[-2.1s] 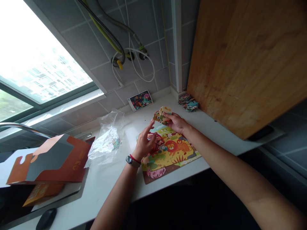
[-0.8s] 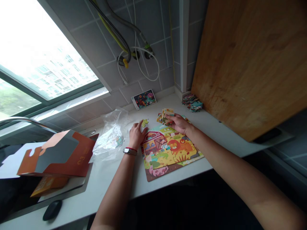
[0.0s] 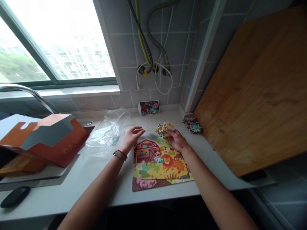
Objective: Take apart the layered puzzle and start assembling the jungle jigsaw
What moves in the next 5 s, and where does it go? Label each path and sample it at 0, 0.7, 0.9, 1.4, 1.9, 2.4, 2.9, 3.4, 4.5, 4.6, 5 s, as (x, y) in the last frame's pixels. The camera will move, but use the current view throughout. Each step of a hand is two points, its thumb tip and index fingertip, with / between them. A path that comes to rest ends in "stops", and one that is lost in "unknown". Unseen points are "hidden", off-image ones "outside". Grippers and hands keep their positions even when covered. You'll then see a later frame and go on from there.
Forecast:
stack of jungle puzzle pieces: (164, 130) (160, 132) (159, 133) (157, 138) (163, 133) (164, 131) (170, 127) (163, 132) (160, 137) (161, 136) (162, 134)
green jungle puzzle piece: (148, 130) (151, 135) hidden hidden hidden hidden hidden hidden hidden hidden hidden
jungle puzzle section with lion: (164, 166) (164, 166) (164, 166) (164, 166) (173, 167) (173, 165) (165, 153) (161, 149) (154, 149) (155, 148) (157, 147)
left hand: (144, 130)/(142, 129) (149, 133)/(150, 134) (151, 135)/(151, 135) (149, 142)/(152, 142) (169, 178)/(171, 155) (170, 177)/(171, 154) (162, 164)/(163, 145) (159, 157)/(157, 140) (152, 136)/(149, 135) (152, 137)/(149, 134) (156, 147)/(152, 135)
right hand: (166, 129)/(166, 129) (163, 133)/(162, 131) (160, 134)/(161, 131) (155, 144)/(155, 134) (159, 135)/(162, 130) (161, 132)/(164, 128) (169, 126)/(171, 123) (163, 132)/(164, 130) (158, 138)/(159, 134) (160, 136)/(160, 133) (163, 132)/(163, 131)

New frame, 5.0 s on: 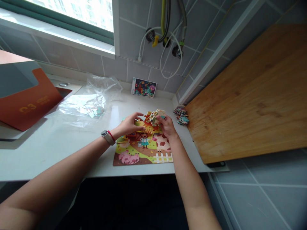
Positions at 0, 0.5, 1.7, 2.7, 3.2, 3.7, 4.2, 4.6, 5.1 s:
stack of jungle puzzle pieces: (155, 118) (155, 117) (153, 119) (153, 118) (159, 114) (162, 113) (162, 113) (154, 116) (152, 116)
jungle puzzle section with lion: (146, 128) (146, 128) (148, 128) (152, 131) (152, 131) (153, 130) (151, 125) (148, 115) hidden
left hand: (145, 128)/(143, 116) (143, 125)/(143, 119) (147, 121)/(143, 121) (148, 123)/(146, 113) (155, 142)/(157, 135) (156, 135)/(155, 120) (151, 130)/(152, 120) (148, 120)/(146, 110) (144, 122)/(147, 108)
right hand: (157, 116)/(157, 115) (157, 117)/(157, 115) (156, 119)/(154, 117) (157, 116)/(156, 115) (164, 111)/(164, 112) (167, 111)/(167, 112) (168, 111)/(167, 112) (159, 117)/(159, 114) (157, 118)/(156, 115)

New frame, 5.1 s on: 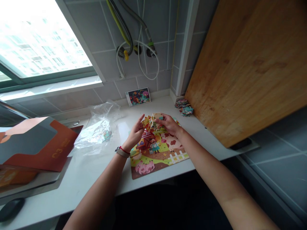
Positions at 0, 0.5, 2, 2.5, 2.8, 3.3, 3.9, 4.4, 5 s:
left hand: (147, 130)/(145, 115) (142, 137)/(145, 123) (144, 119)/(145, 121) (153, 128)/(150, 120) (154, 134)/(150, 123) (153, 137)/(149, 122) (155, 133)/(149, 119) stops
right hand: (155, 122)/(155, 118) (155, 123)/(155, 119) (149, 132)/(152, 110) (150, 131)/(149, 114) (150, 136)/(148, 114) (151, 137)/(147, 120) (150, 135)/(147, 123) (152, 138)/(147, 120) (150, 142)/(147, 119)

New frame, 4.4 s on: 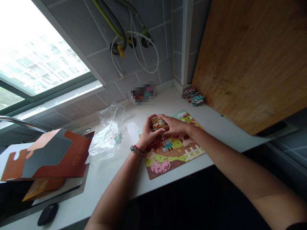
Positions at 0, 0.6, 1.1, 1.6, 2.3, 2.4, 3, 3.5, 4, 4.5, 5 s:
stack of jungle puzzle pieces: (159, 123) (158, 124) (159, 122) (127, 163) (109, 155) (107, 155) (92, 167) (99, 161) stops
clear plastic bag with puzzle pieces: (105, 141) (105, 141) (105, 141) (102, 145) (93, 164) (90, 166) (95, 169) (102, 161) stops
left hand: (165, 130)/(157, 116) (164, 132)/(155, 116) (145, 135)/(143, 128) (87, 157)/(82, 154) (106, 174)/(109, 181) (104, 174)/(109, 180) (115, 173)/(101, 159) (113, 163)/(111, 153) (155, 181)/(149, 161) (154, 144)/(141, 128) (151, 140)/(145, 124)
right hand: (162, 136)/(154, 117) (161, 140)/(154, 116) (158, 133)/(156, 118) (125, 184)/(117, 150) (99, 149)/(102, 152) (93, 155)/(95, 160) (114, 167)/(113, 162) (199, 168)/(192, 163) (209, 167)/(204, 154) (209, 160)/(203, 155) (174, 135)/(171, 134)

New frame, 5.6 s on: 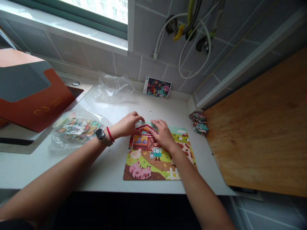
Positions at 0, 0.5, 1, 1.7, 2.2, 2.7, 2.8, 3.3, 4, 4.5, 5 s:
bunch of farm puzzle pieces with barn roof: (152, 127) (151, 127) (152, 125) (154, 125) (156, 122) (150, 128) (149, 128) (145, 127) (139, 129) (137, 131) (143, 127)
left hand: (141, 133)/(144, 122) (140, 126)/(143, 121) (140, 125)/(137, 127) (140, 126)/(138, 126) (142, 128)/(139, 126) (143, 129)/(139, 126) (144, 130)/(140, 127) (147, 124)/(145, 129) (137, 134)/(140, 124) (134, 148)/(140, 128) (135, 145)/(136, 138)
right hand: (149, 129)/(149, 120) (153, 126)/(152, 125) (154, 124)/(155, 124) (158, 122)/(158, 122) (158, 122)/(161, 121) (151, 129)/(153, 127) (150, 130)/(152, 128) (147, 130)/(152, 129) (138, 129)/(141, 128) (139, 131)/(143, 129) (145, 127)/(146, 123)

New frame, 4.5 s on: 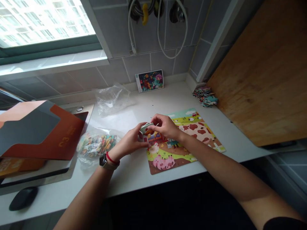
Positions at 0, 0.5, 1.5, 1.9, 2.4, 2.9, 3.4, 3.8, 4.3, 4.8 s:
bunch of farm puzzle pieces with barn roof: (147, 128) (151, 123) (150, 134) (151, 128) (150, 127) (154, 121) (155, 121) (155, 120) (156, 118) (153, 123)
yellow-green farm puzzle edge piece: (153, 150) (153, 150) (153, 150) (153, 150) (153, 150) (153, 150) (153, 152) (154, 150) (154, 142) (149, 127)
left hand: (150, 145)/(149, 125) (150, 142)/(148, 135) (149, 133)/(148, 132) (148, 130)/(145, 123) (146, 126)/(145, 121) (155, 162)/(152, 144) (150, 154)/(151, 145) (153, 154)/(158, 146) (154, 144)/(147, 142) (149, 126)/(145, 124)
right hand: (147, 128)/(151, 125) (151, 122)/(151, 118) (153, 134)/(154, 130) (154, 126)/(156, 123) (152, 126)/(155, 123) (154, 119)/(154, 113) (155, 118)/(155, 114) (155, 118)/(155, 114) (158, 114)/(158, 111) (153, 122)/(154, 118)

